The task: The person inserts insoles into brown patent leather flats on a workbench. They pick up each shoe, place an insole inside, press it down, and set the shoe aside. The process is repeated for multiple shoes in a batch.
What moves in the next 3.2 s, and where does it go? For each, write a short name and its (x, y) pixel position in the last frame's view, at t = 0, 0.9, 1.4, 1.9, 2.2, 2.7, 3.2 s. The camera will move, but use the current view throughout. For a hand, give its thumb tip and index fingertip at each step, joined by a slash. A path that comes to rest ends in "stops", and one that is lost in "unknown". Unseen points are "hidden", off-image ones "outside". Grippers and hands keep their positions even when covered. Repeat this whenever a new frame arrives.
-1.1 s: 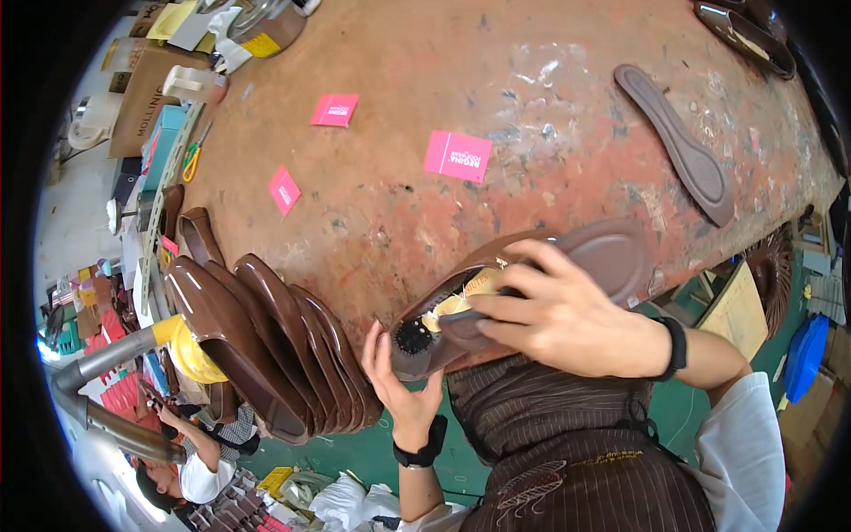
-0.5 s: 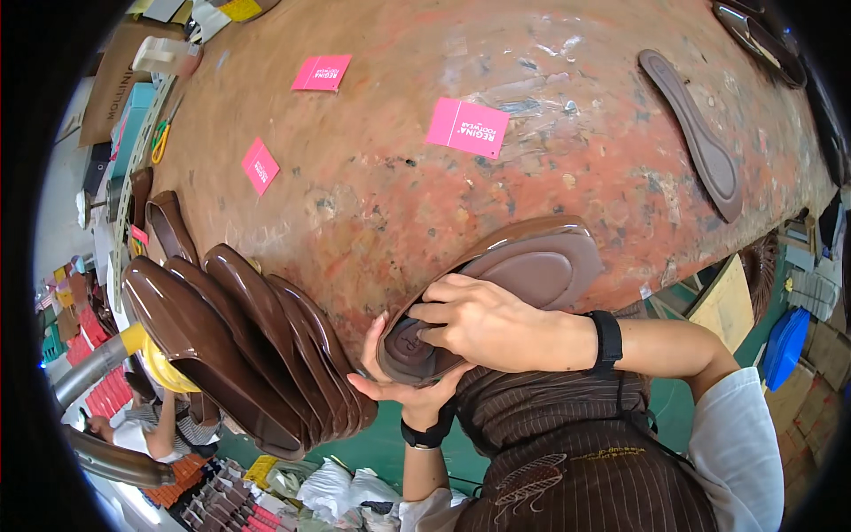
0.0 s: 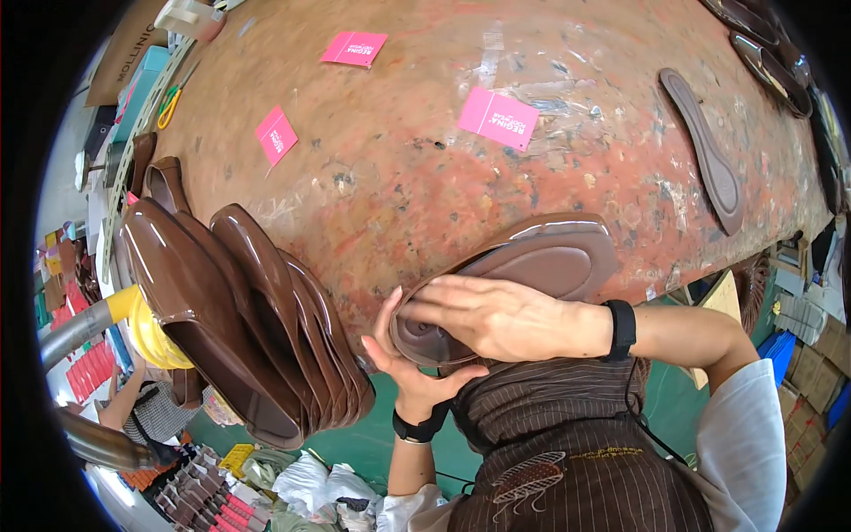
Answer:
brown patent leather flat: (500, 286) (498, 246) (510, 235) (517, 224) stops
brown cushioned insole: (508, 289) (509, 242) (518, 282) (523, 263) (512, 257) (508, 256) (519, 261)
left hand: (492, 369)/(356, 333) (520, 334)/(469, 307) (565, 328)/(456, 296) (565, 321)/(459, 283) (564, 318)/(459, 280) (560, 314)/(460, 276) (556, 312)/(461, 275)
right hand: (467, 341)/(441, 322) (530, 181)/(534, 146) (540, 306)/(525, 267) (503, 253)/(492, 208) (510, 259)/(511, 202) (528, 277)/(511, 217) (497, 224)/(488, 169)

